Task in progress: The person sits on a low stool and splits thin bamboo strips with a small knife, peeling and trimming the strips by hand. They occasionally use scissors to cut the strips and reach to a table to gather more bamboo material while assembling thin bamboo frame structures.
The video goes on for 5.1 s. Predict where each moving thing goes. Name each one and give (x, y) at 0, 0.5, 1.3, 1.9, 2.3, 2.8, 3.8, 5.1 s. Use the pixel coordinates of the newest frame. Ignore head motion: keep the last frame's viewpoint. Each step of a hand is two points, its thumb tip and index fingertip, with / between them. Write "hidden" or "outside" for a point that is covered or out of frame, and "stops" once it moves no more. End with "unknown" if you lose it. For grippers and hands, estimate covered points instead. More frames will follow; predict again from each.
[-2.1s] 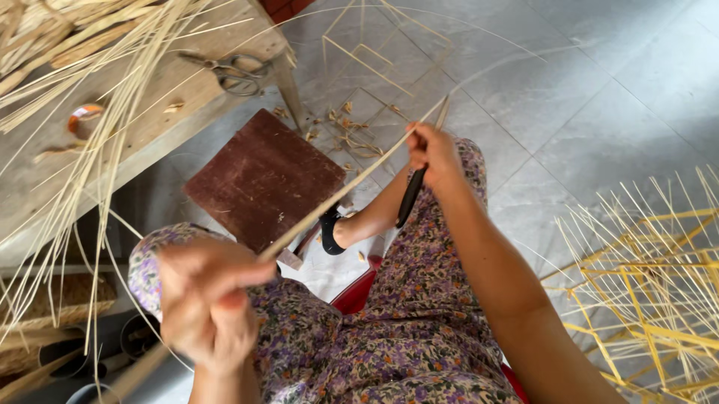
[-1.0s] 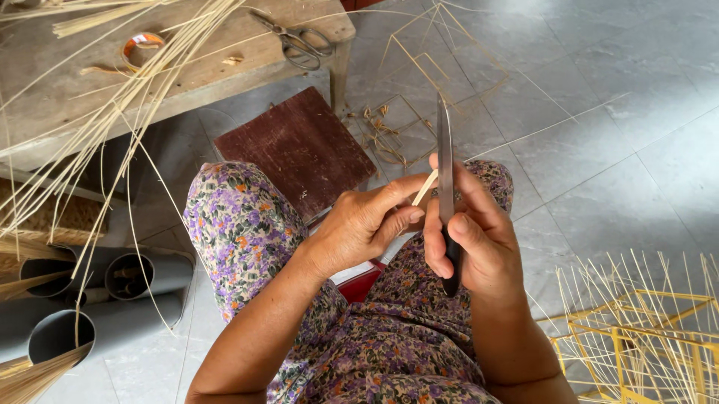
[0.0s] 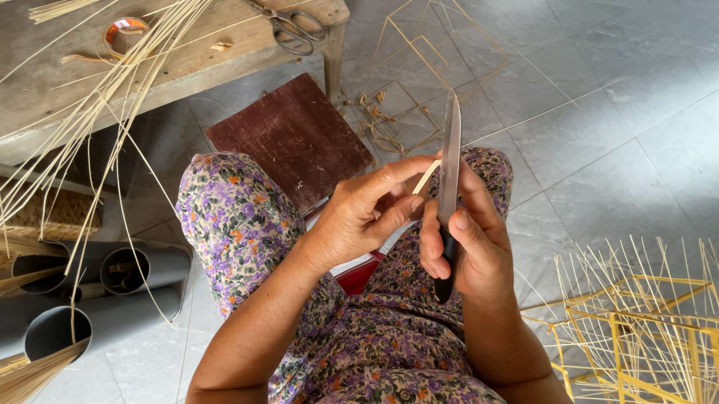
small knife with black handle: (448, 196) (448, 199) (439, 205) (433, 201) (438, 196) (419, 196) (392, 222) (413, 191)
long thin bamboo strip: (426, 177) (427, 180) (423, 178) (424, 179) (425, 176) (413, 169) (381, 170) (344, 177)
left hand: (420, 205)/(428, 156) (421, 205)/(430, 159) (419, 187)/(424, 165) (415, 184)/(422, 171) (413, 184)/(418, 172) (409, 175)/(410, 161) (368, 159)/(358, 147) (99, 302)/(146, 287)
right hand: (464, 212)/(445, 152) (465, 216)/(445, 158) (454, 222)/(443, 163) (446, 215)/(434, 166) (449, 212)/(436, 165) (434, 203)/(424, 161) (387, 205)/(379, 175) (406, 176)/(402, 135)

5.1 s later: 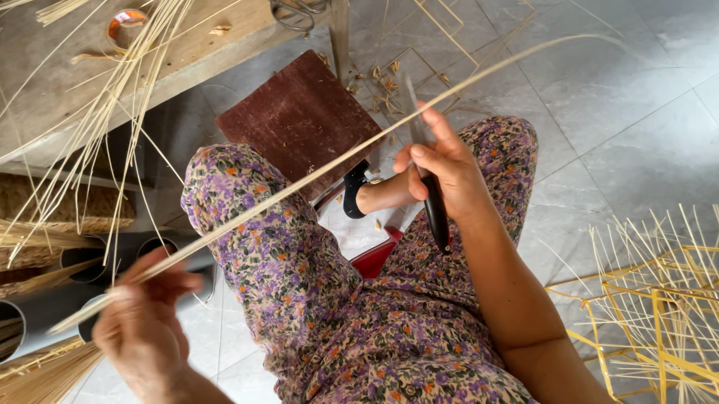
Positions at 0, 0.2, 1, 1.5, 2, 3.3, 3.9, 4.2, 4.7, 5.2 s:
small knife with black handle: (425, 165) (420, 177) (495, 158) (435, 192) (548, 152) (507, 179) (568, 160) (592, 154) (695, 136) outside
long thin bamboo strip: (348, 155) (384, 149) (428, 165) (440, 158) (473, 162) (492, 157) (474, 171) (477, 170) (451, 170) (347, 101)
left hand: (119, 287)/(163, 272) (263, 364)/(279, 354) (249, 283)/(260, 261) (368, 238)/(379, 206) (281, 275)/(300, 276) (374, 235)/(392, 226) (323, 260)/(340, 261) (289, 270)/(305, 268) (207, 266)/(222, 266) (201, 252)/(222, 233)
right hand: (416, 149)/(411, 105) (414, 165)/(413, 121) (485, 151)/(478, 126) (423, 188)/(407, 167) (539, 135)/(529, 121) (487, 176)/(471, 160) (542, 147)/(532, 135) (568, 139)/(557, 128) (681, 109)/(674, 97) outside

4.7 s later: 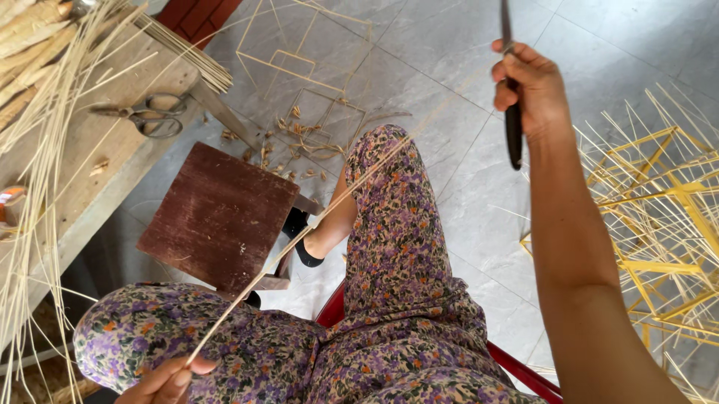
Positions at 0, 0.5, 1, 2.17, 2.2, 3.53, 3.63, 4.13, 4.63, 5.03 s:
small knife with black handle: (510, 79) (592, 84) (444, 138) (321, 186) (310, 191) (247, 212) stops
dark metal scissors: (142, 114) (142, 114) (142, 114) (142, 114) (142, 114) (284, 117) (302, 81) (354, 36) (340, 105) (291, 150)
long thin bamboo strip: (354, 187) (240, 170) (154, 178) (168, 209) (166, 204) hidden hidden hidden hidden (265, 165)
left hand: (181, 378)/(199, 369) (157, 372)/(174, 343) (161, 343)/(160, 316) (157, 350)/(165, 324) (156, 349)/(162, 323) unknown
right hand: (505, 54)/(496, 47) (602, 44)/(602, 35) (434, 122)/(426, 100) (301, 151)/(289, 141) (292, 172)/(280, 160) (275, 124)/(267, 100) (311, 90)/(294, 72) (363, 44)/(345, 38) (333, 121)/(329, 98) (295, 177)/(285, 143)

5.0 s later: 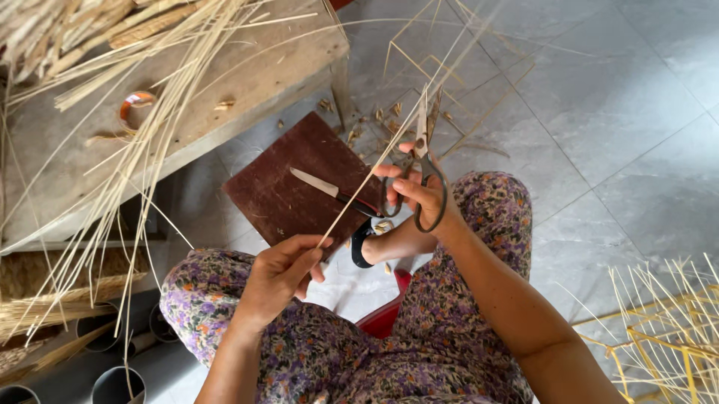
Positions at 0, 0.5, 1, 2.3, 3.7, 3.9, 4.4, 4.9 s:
dark metal scissors: (419, 159) (457, 147) (465, 149) (428, 162) (498, 144) (532, 135) (489, 144) (510, 124)
long thin bamboo strip: (382, 160) (424, 162) (430, 160) (416, 162) (435, 195) (430, 206) (432, 177) (439, 180)
long thin bamboo strip: hidden hidden hidden hidden (455, 138) (428, 165) (384, 152) (405, 235)
left hand: (316, 251)/(329, 242) (362, 231)/(367, 223) (359, 232)/(356, 222) (371, 220)/(367, 215) (385, 253)/(382, 242) (351, 289)/(352, 283) (346, 242)/(364, 237) (367, 283)/(385, 272)
right hand: (402, 183)/(405, 145) (429, 167)/(441, 132) (434, 166)/(449, 132) (405, 186)/(411, 157) (494, 136)/(493, 118) (533, 120)/(533, 106) (481, 142)/(480, 122) (493, 125)/(501, 103)

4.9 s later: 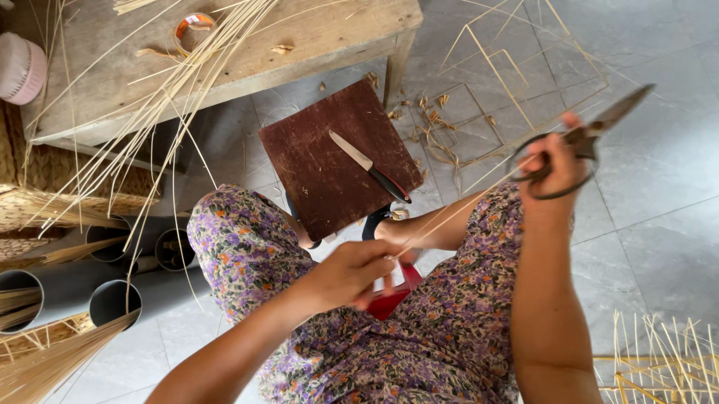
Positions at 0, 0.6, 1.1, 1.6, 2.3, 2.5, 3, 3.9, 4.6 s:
dark metal scissors: (576, 140) (628, 129) (615, 140) (612, 146) (619, 166) (610, 197) (541, 200) (573, 160) (420, 105)
long thin bamboo strip: (483, 180) (444, 205) (446, 213) (446, 213) (446, 213) (457, 182) (476, 207) (464, 198) (441, 185)
long thin bamboo strip: (438, 224) (128, 93) (153, 127) (165, 78) hidden hidden hidden hidden hidden
left hand: (389, 262)/(408, 256) (126, 152)/(149, 142) (43, 23)/(77, 40) (141, 87)/(139, 83) (356, 301)/(367, 285) (352, 268)/(366, 258) (383, 268)/(393, 263) (359, 259)/(368, 255) (378, 196)/(373, 197)
right hand: (553, 137)/(568, 116) (629, 119)/(629, 101) (603, 128)/(606, 115) (600, 135)/(601, 125) (616, 152)/(619, 140) (582, 184)/(596, 170) (501, 205)/(511, 191) (536, 152)/(554, 142) (422, 122)/(424, 89)

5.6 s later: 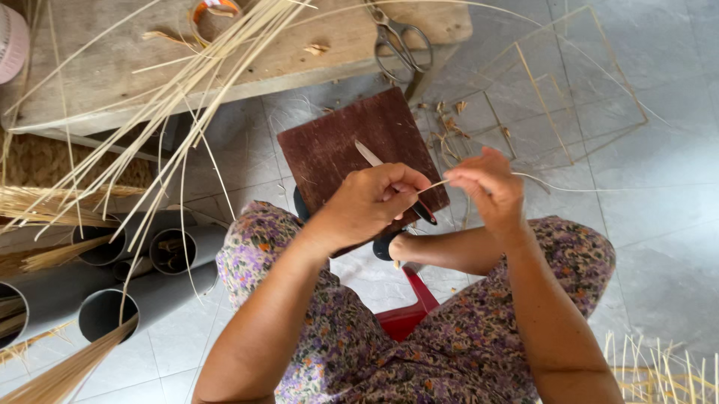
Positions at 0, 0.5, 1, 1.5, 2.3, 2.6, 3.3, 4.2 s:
small knife with black handle: (393, 181) (393, 181) (405, 185) (446, 255) (531, 278) (530, 279) (525, 273) (528, 256)
long thin bamboo strip: (444, 182) (442, 162) (423, 184) (436, 182) (487, 214) (487, 215) (486, 212) (489, 200)
left hand: (411, 191)/(421, 183) (404, 158)/(413, 145) (414, 167)/(418, 138) (451, 185)/(458, 159) (514, 258)/(535, 240) (514, 260)/(533, 239) (507, 257)/(529, 241) (511, 250)/(519, 240)
right hand: (454, 177)/(451, 171) (455, 178)/(452, 168) (402, 198)/(398, 170) (444, 274)/(430, 262) (542, 302)/(527, 228) (540, 302)/(528, 231) (536, 299)/(522, 234) (542, 283)/(524, 212)

